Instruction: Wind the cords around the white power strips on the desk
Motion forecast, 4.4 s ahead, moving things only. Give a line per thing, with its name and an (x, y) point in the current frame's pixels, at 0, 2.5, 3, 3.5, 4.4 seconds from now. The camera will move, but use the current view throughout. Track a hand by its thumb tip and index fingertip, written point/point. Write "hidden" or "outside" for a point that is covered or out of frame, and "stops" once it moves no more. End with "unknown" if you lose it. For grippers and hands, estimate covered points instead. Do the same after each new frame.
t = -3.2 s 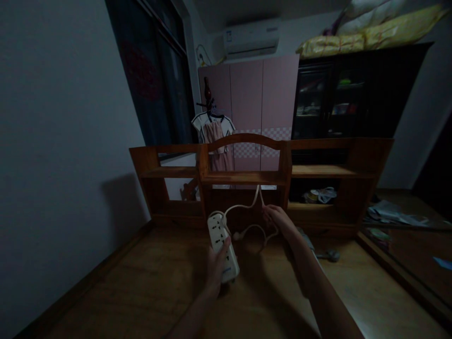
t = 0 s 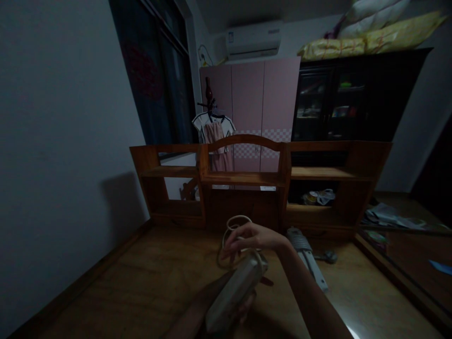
white power strip with cream cord: (237, 292) outside outside outside outside
right hand: (236, 248)/(226, 250) outside (244, 303)/(250, 317) (244, 301)/(241, 304) outside

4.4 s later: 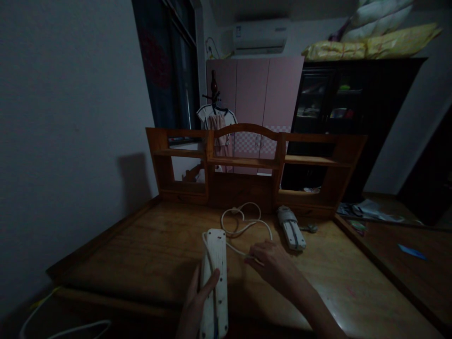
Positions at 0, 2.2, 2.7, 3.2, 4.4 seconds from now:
white power strip with cream cord: (214, 282) (242, 289) (236, 291) (241, 296) (234, 291)
left hand: (217, 268)/(213, 260) (230, 266)/(257, 296) (231, 274)/(242, 280) (239, 282)/(240, 273) (232, 280)/(232, 273)
right hand: (247, 260)/(252, 264) (228, 245)/(227, 245) (237, 231)/(237, 231) (233, 260)/(229, 253) (228, 258)/(223, 258)

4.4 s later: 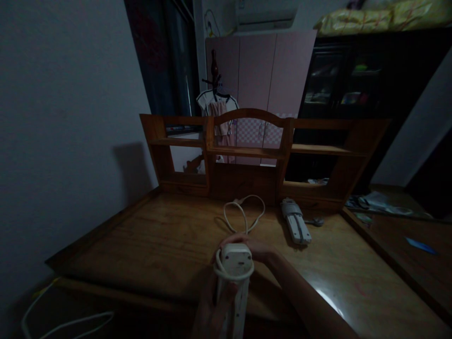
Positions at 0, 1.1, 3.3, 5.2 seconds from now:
white power strip with cream cord: (234, 290) (216, 287) (214, 279) (250, 292)
left hand: (232, 280)/(232, 270) (210, 261)/(223, 262) (223, 276)/(217, 259) unknown
right hand: (228, 255)/(223, 254) (225, 244)/(221, 252) (221, 243)/(221, 243) (193, 229)/(193, 230)

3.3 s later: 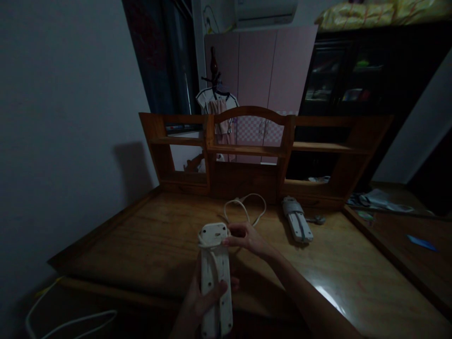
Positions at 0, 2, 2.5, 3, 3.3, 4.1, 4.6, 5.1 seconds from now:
white power strip with cream cord: (215, 279) (252, 292) (220, 281) (209, 281) (214, 275) (198, 265) stops
right hand: (222, 242)/(222, 242) (195, 229)/(194, 230) (212, 234)/(213, 237) unknown

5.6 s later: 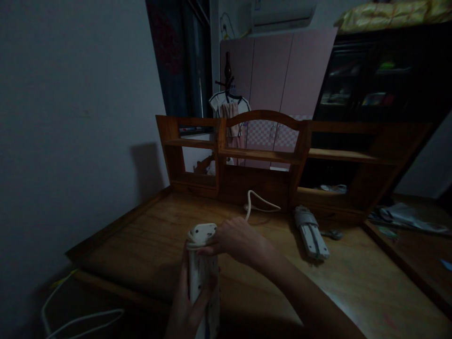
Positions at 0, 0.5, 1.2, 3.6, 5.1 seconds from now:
white power strip with cream cord: (203, 280) (205, 279) (205, 278) (204, 279) (129, 288)
right hand: (197, 255)/(224, 245) (199, 256)/(224, 246) (200, 254)/(225, 243) (216, 245)/(217, 250) (233, 207)/(238, 210)

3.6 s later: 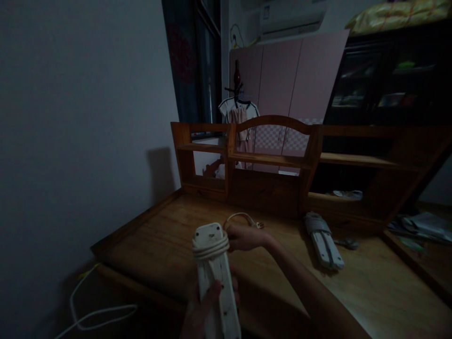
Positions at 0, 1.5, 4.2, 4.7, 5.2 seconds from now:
white power strip with cream cord: (215, 280) (150, 282) (231, 293) (218, 284) (203, 281)
left hand: (221, 278)/(227, 271) (169, 278)/(146, 275) (239, 308)/(247, 299) (227, 280)/(221, 267) (211, 269)/(218, 263)
right hand: (226, 248)/(228, 253) (244, 210)/(249, 214) (236, 240)/(240, 245) (236, 236)/(241, 242) (238, 236)/(236, 240)

